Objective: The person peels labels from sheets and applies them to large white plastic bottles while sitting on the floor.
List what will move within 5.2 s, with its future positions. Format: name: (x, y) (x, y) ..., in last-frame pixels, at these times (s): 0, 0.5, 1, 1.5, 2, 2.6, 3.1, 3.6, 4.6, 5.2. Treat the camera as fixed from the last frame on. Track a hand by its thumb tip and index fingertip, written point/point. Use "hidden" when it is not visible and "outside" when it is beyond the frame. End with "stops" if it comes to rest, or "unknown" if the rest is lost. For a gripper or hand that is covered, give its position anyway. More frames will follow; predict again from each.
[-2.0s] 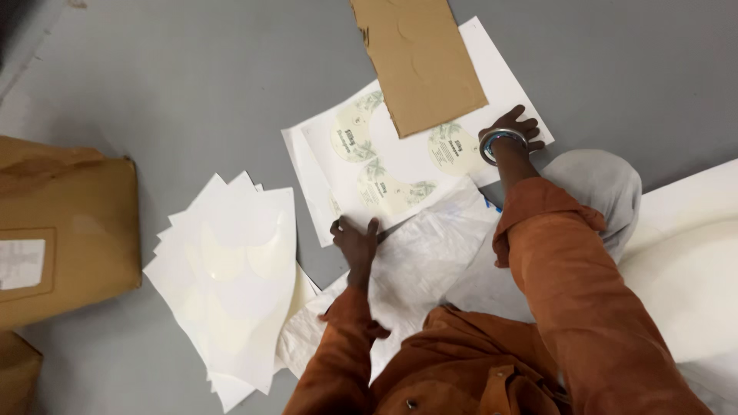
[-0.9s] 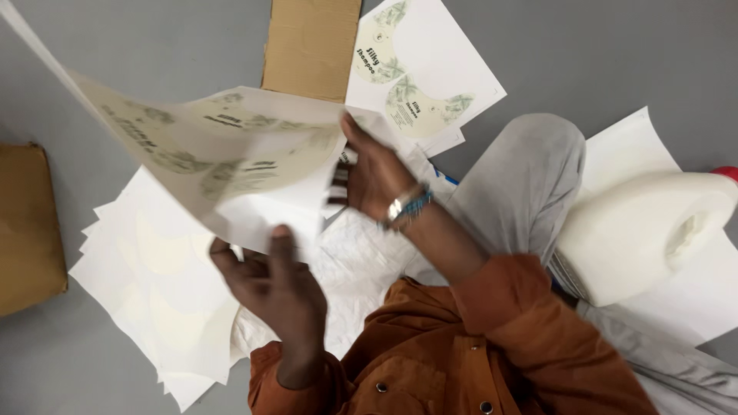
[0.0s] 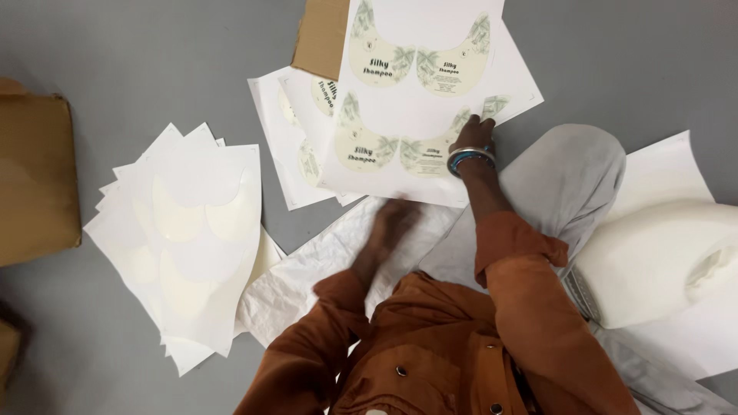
white sheet of shampoo labels: (415, 98) (430, 104) (408, 104) (441, 102) (442, 111) (437, 121) (434, 143) stops
Silky Shampoo front label: (364, 150) (390, 148) (387, 140) (405, 139) (397, 151) (388, 145) (430, 118) (568, 74) (632, 331) (635, 320)
Silky Shampoo back label with small print: (431, 154) (473, 151) (458, 143) (475, 152) (490, 155) (481, 161) (448, 203) (429, 214) stops
large white plastic bottle with red cap: (666, 261) (666, 261) (666, 261) (666, 261) (666, 261) (666, 261) (666, 261) (666, 261) (666, 261) outside
left hand: (401, 204)/(409, 202) (381, 185)/(385, 171) (388, 171)/(390, 164) (391, 166)/(394, 152) (367, 184)/(356, 161) (356, 186)/(341, 153) (339, 197)/(350, 166) (424, 183)/(422, 148) (646, 308)/(638, 286) (625, 308)/(686, 284)
right hand: (457, 148)/(477, 116) (386, 181)/(394, 161) (391, 170)/(400, 161) (402, 163)/(407, 151) (417, 137)/(423, 136) (396, 154)/(404, 149) (456, 107)/(466, 97) (620, 138)/(630, 140) (637, 359)/(659, 355) (652, 356)/(680, 355)

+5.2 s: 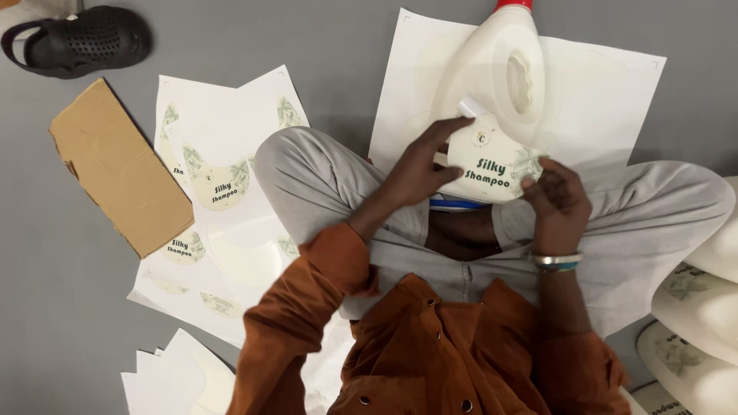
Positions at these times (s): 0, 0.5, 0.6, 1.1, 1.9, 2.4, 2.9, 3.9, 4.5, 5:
Silky Shampoo front label: (489, 167) (485, 160) (485, 159) (486, 157) stops
left hand: (463, 171)/(472, 115) (457, 167)/(467, 108) (456, 167)/(466, 108) (460, 167)/(466, 105) (460, 166)/(463, 104) (459, 168)/(462, 105) (458, 167)/(461, 102) (461, 147)/(429, 110) (477, 161)/(424, 113) (476, 174)/(422, 116)
right hand: (524, 181)/(545, 157) (529, 160)/(543, 147) (527, 159)/(543, 147) (535, 149)/(535, 149) (533, 143)/(533, 151) (531, 144)/(531, 150) (530, 143)/(530, 149) (533, 143)/(535, 153) (513, 161)/(538, 144) (524, 141)/(538, 138)

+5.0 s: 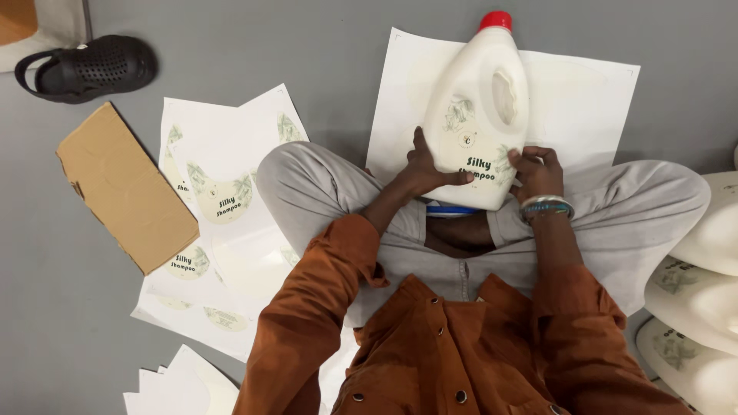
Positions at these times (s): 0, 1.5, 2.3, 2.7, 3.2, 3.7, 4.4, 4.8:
Silky Shampoo front label: (479, 163) (470, 155) (465, 154) (463, 153) (454, 126) (472, 158) (470, 165) (470, 128)
large white plastic bottle with red cap: (480, 115) (477, 108) (487, 103) (457, 111) (459, 102) (467, 109) (472, 105) (475, 101)
left hand: (469, 183)/(415, 129) (455, 174)/(414, 135) (457, 170)/(416, 132) (450, 158)/(413, 131) (453, 158)/(412, 126) (453, 161)/(415, 127) (447, 161)/(420, 126) (438, 154)/(425, 126)
right hand: (512, 150)/(526, 146) (468, 187)/(477, 157) (467, 155)/(465, 128) (462, 172)/(457, 149) (447, 171)/(449, 141) (447, 93)/(447, 66) (445, 121)/(445, 91) (438, 177)/(444, 138)

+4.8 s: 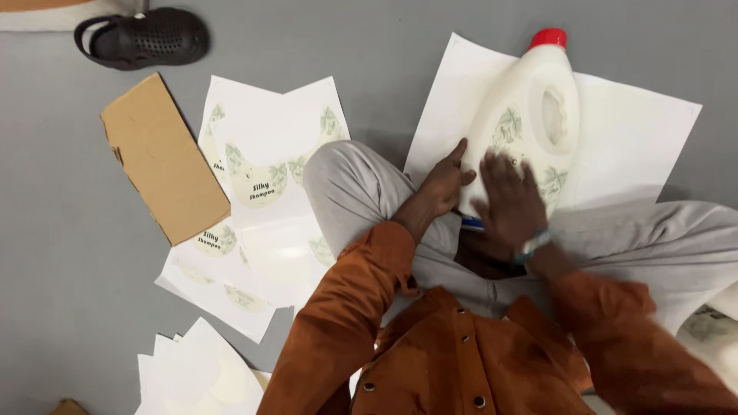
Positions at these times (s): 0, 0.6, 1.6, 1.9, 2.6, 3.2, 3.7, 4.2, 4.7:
white sheet of shampoo labels: (284, 194) (284, 194) (284, 194) (284, 194) (284, 194) (274, 194) (254, 184) stops
Silky Shampoo front label: (513, 156) (550, 166) (518, 169) hidden hidden hidden hidden hidden hidden
Silky Shampoo back label with small print: (321, 250) (321, 250) (321, 250) (321, 250) (321, 250) (311, 228) (267, 210) (253, 218) (252, 219)
large white plastic bottle with red cap: (527, 131) (533, 123) (556, 125) (507, 130) (438, 178) (334, 220) stops
left hand: (474, 175)/(463, 145) (471, 174)/(460, 142) (497, 185)/(484, 148) (443, 155)/(445, 134) (461, 202)/(435, 157) (312, 261)/(317, 261) (269, 240)/(289, 237) (264, 239)/(281, 235) (264, 246)/(276, 249)
right hand: (473, 199)/(485, 161) (477, 151)/(488, 115) (577, 114)/(590, 112) (540, 109)/(544, 104) (500, 217)/(529, 193) (303, 274)/(296, 264) (268, 244)/(260, 230) (268, 240)/(272, 230) (265, 232)/(269, 230)

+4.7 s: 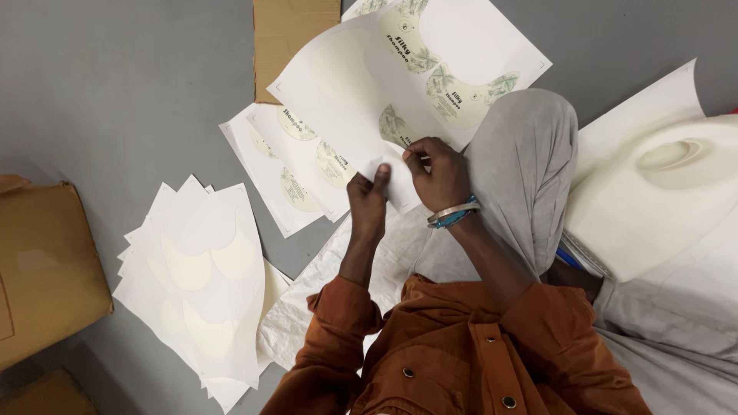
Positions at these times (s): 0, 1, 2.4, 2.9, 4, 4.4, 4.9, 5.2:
white sheet of shampoo labels: (404, 101) (382, 123) (471, 140) stops
Silky Shampoo back label with small print: (400, 131) (469, 24) (666, 259) (657, 240) (651, 237) (656, 236) (647, 236) (648, 234)
large white plastic bottle with red cap: (654, 194) (654, 194) outside (727, 214) (724, 214) (733, 214) (720, 212) (722, 210)
left hand: (385, 165)/(390, 174) (351, 215)/(348, 209) (648, 248)/(634, 218) (637, 238)/(625, 194) (633, 237)/(630, 189) (642, 245)/(624, 183) (647, 262)/(602, 189) (647, 262)/(601, 187)
right hand: (406, 152)/(408, 153) (494, 22)/(497, 19) outside outside outside/(737, 216) outside (733, 213)/(735, 214) (733, 209)/outside

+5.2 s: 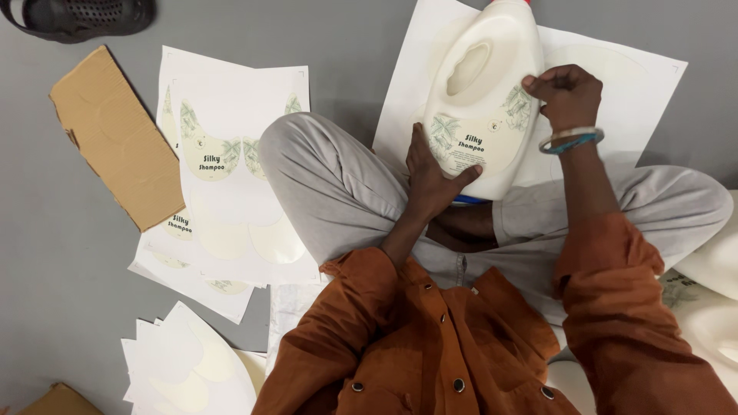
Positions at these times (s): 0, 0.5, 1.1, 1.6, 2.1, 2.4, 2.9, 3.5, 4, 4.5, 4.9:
Silky Shampoo back label with small print: (475, 143) (478, 142) (483, 140) (485, 143) (480, 141) (479, 140) (481, 140) (481, 139) (486, 145) (487, 139) (500, 116)
left hand: (482, 171)/(415, 127) (482, 198)/(422, 137) (484, 192)/(420, 139) (481, 198)/(423, 137) (479, 196)/(420, 133) (480, 196)/(420, 135) (478, 198)/(419, 139) (484, 194)/(422, 135) (472, 191)/(425, 137) (466, 182)/(427, 129) (466, 180)/(428, 127)
right hand: (527, 77)/(539, 78) (494, 109)/(537, 63) (498, 118)/(525, 76) (524, 121)/(543, 106) (526, 132)/(538, 105) (534, 123)/(534, 104) (530, 141)/(540, 105) (492, 98)/(537, 49) (473, 202)/(480, 160) (463, 206)/(459, 155) (454, 173)/(444, 128)

